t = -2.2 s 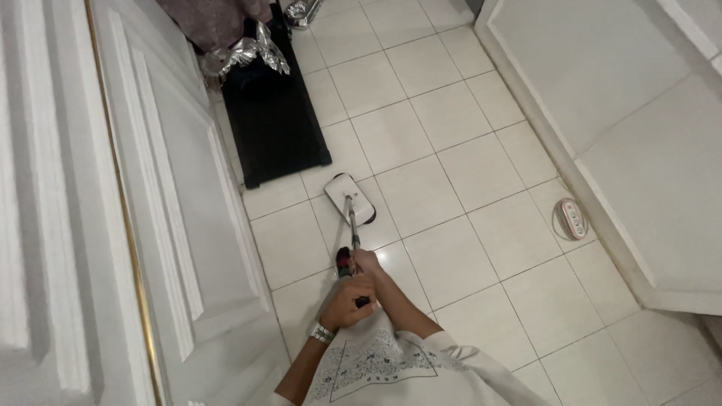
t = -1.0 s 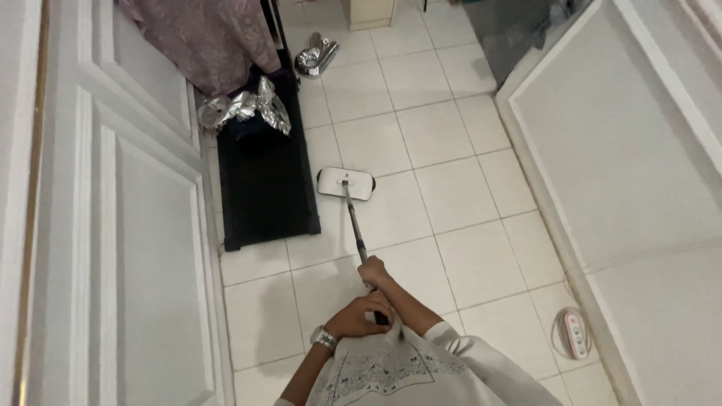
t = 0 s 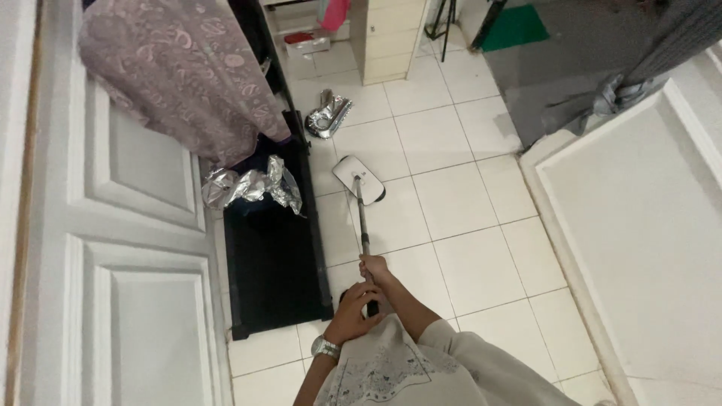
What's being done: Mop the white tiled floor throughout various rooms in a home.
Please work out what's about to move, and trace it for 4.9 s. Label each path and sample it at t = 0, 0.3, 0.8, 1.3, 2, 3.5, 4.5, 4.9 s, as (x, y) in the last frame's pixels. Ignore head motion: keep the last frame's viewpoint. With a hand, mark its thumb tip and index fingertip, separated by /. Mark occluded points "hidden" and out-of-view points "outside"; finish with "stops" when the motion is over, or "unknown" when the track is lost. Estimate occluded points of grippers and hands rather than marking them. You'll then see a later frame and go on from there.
white flat mop with long metal handle: (359, 183) (364, 138) (389, 82) (474, 71) (532, 110) (636, 396) outside outside
left hand: (383, 315)/(380, 301) (377, 260)/(375, 247) (402, 167)/(402, 165) (426, 127)/(424, 126) (509, 53)/(502, 61) (568, 226)/(572, 238) (684, 384)/(691, 399) (696, 401)/outside
right hand: (359, 255)/(360, 261) (359, 215)/(360, 222) (380, 154)/(381, 159) (439, 123)/(430, 125) (481, 128)/(476, 129) (544, 292)/(536, 287) outside outside

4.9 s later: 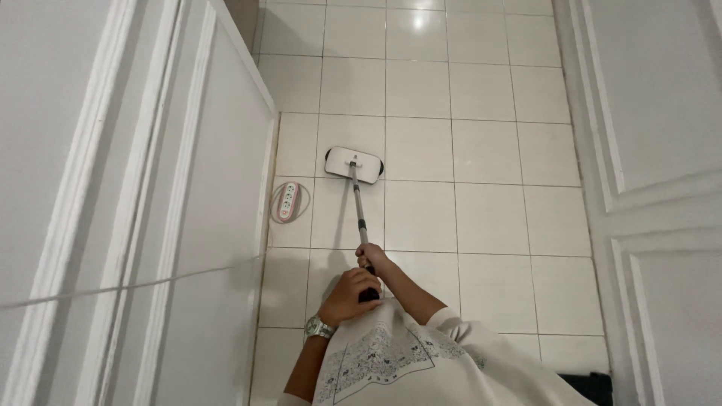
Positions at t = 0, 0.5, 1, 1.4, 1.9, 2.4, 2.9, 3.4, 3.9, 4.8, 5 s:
white flat mop with long metal handle: (353, 167) (343, 110) (326, 59) (301, 0) outside outside outside outside outside outside outside
left hand: (380, 304)/(377, 292) (369, 236)/(366, 223) (357, 142)/(352, 132) (351, 81)/(345, 72) (354, 17)/(354, 17) outside outside outside outside outside outside
right hand: (360, 250)/(360, 253) (353, 205)/(355, 206) (351, 161)/(354, 159) (326, 88)/(331, 91) (329, 52)/(330, 51) outside outside outside outside outside outside

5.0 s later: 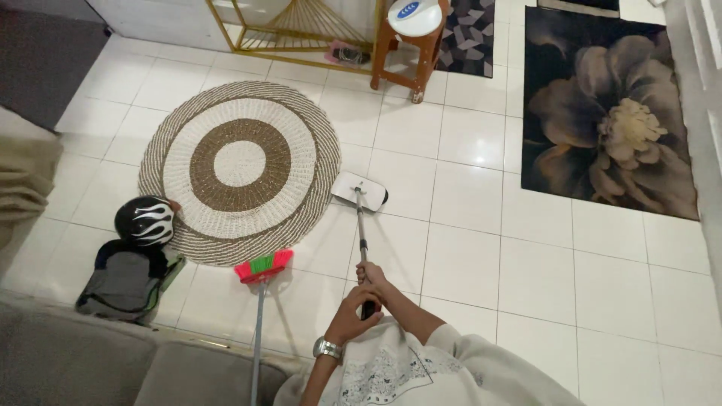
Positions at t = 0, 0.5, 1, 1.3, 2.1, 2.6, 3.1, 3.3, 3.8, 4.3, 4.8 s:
white flat mop with long metal handle: (359, 193) (361, 131) (371, 79) (406, 67) (472, 15) outside (560, 18) (577, 38) (613, 96) (670, 117) outside
left hand: (381, 315)/(378, 305) (368, 238)/(368, 226) (345, 147)/(355, 139) (347, 124)/(350, 119) (431, 61)/(435, 54) (472, 1)/outside outside outside (543, 33)/(546, 33) (585, 60)/(586, 60) (653, 68)/(656, 69)
right hand: (358, 264)/(363, 268) (356, 204)/(358, 212) (357, 146)/(355, 149) (369, 131)/(365, 133) (431, 87)/(429, 89) (473, 52)/(470, 51) (505, 62)/(503, 61) (519, 68)/(519, 67) (519, 110)/(511, 114) (556, 129)/(549, 136) (609, 138)/(605, 144)

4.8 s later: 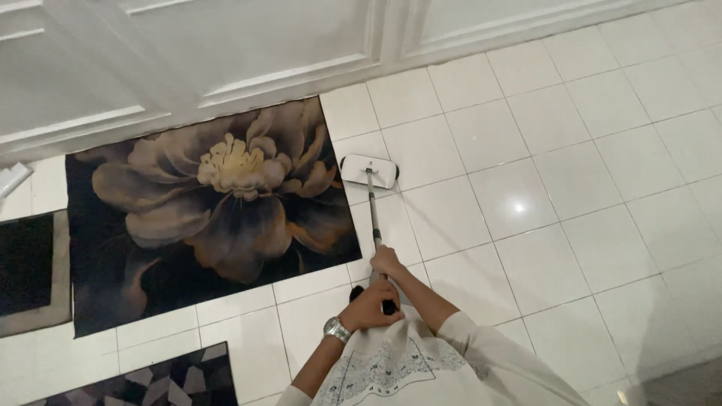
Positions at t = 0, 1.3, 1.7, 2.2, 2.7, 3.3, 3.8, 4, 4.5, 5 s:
white flat mop with long metal handle: (369, 173) (426, 22) (476, 13) (538, 22) (578, 21) (616, 9) outside outside outside outside
left hand: (401, 319)/(394, 310) (407, 93)/(408, 90) (419, 67)/(420, 67) (475, 48)/(476, 45) (512, 49)/(514, 46) (554, 22)/(556, 24) (609, 11)/(612, 11) (625, 6)/(631, 5) outside outside
right hand: (374, 257)/(381, 257) (401, 99)/(400, 104) (425, 87)/(422, 97) (471, 80)/(471, 88) (511, 76)/(507, 72) (540, 64)/(538, 62) (589, 49)/(586, 47) (602, 44)/(600, 43) (653, 18)/(646, 19) (676, 9)/(671, 11)

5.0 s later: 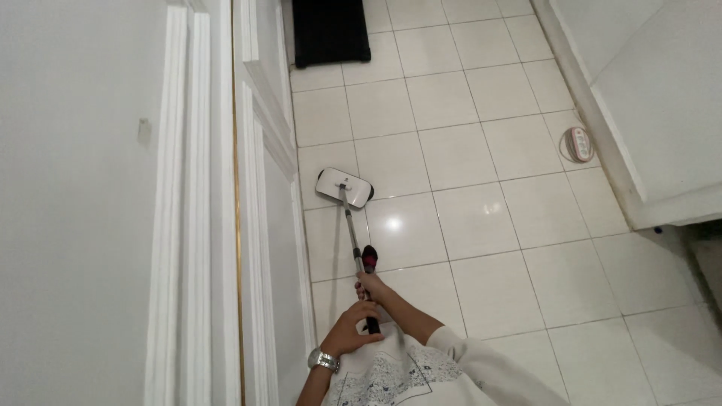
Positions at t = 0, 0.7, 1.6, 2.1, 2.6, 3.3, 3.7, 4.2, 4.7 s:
white flat mop with long metal handle: (343, 189) (327, 97) (350, 21) outside outside outside outside outside outside
left hand: (382, 339)/(378, 320) (363, 191)/(361, 184) (345, 75)/(343, 74) (359, 16)/(359, 13) (404, 6)/(401, 4) outside outside outside outside
right hand: (356, 272)/(358, 279) (344, 174)/(344, 180) (347, 90)/(347, 93) (360, 53)/(358, 55) (391, 59)/(395, 64) outside outside outside outside

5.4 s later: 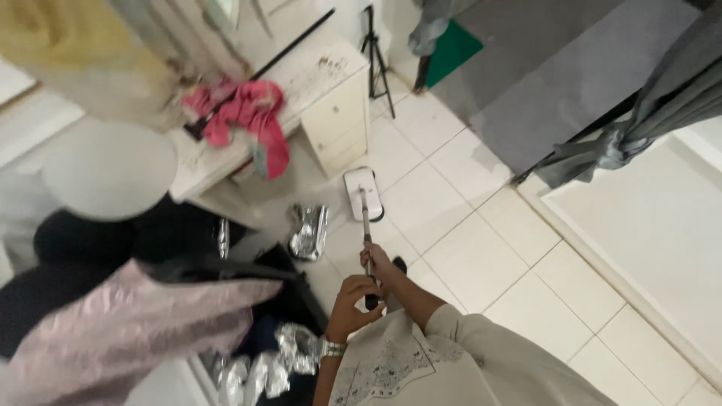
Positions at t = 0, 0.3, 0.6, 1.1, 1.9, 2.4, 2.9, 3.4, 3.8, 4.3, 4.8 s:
white flat mop with long metal handle: (363, 195) (370, 168) (390, 135) (443, 109) (528, 185) (588, 279) (701, 364) outside outside outside outside
left hand: (383, 304)/(378, 292) (392, 248)/(391, 235) (418, 212)/(416, 199) (441, 170)/(441, 160) (489, 175)/(496, 167) (496, 192)/(504, 189) (577, 237)/(584, 240) (654, 307)/(648, 302) (696, 385)/(696, 371) outside outside
right hand: (364, 239)/(366, 246) (371, 205)/(374, 215) (395, 174)/(397, 184) (430, 152)/(429, 161) (473, 204)/(470, 204) (493, 241)/(487, 241) (571, 276)/(560, 275) (628, 334)/(625, 327) (667, 399)/(661, 391) outside outside

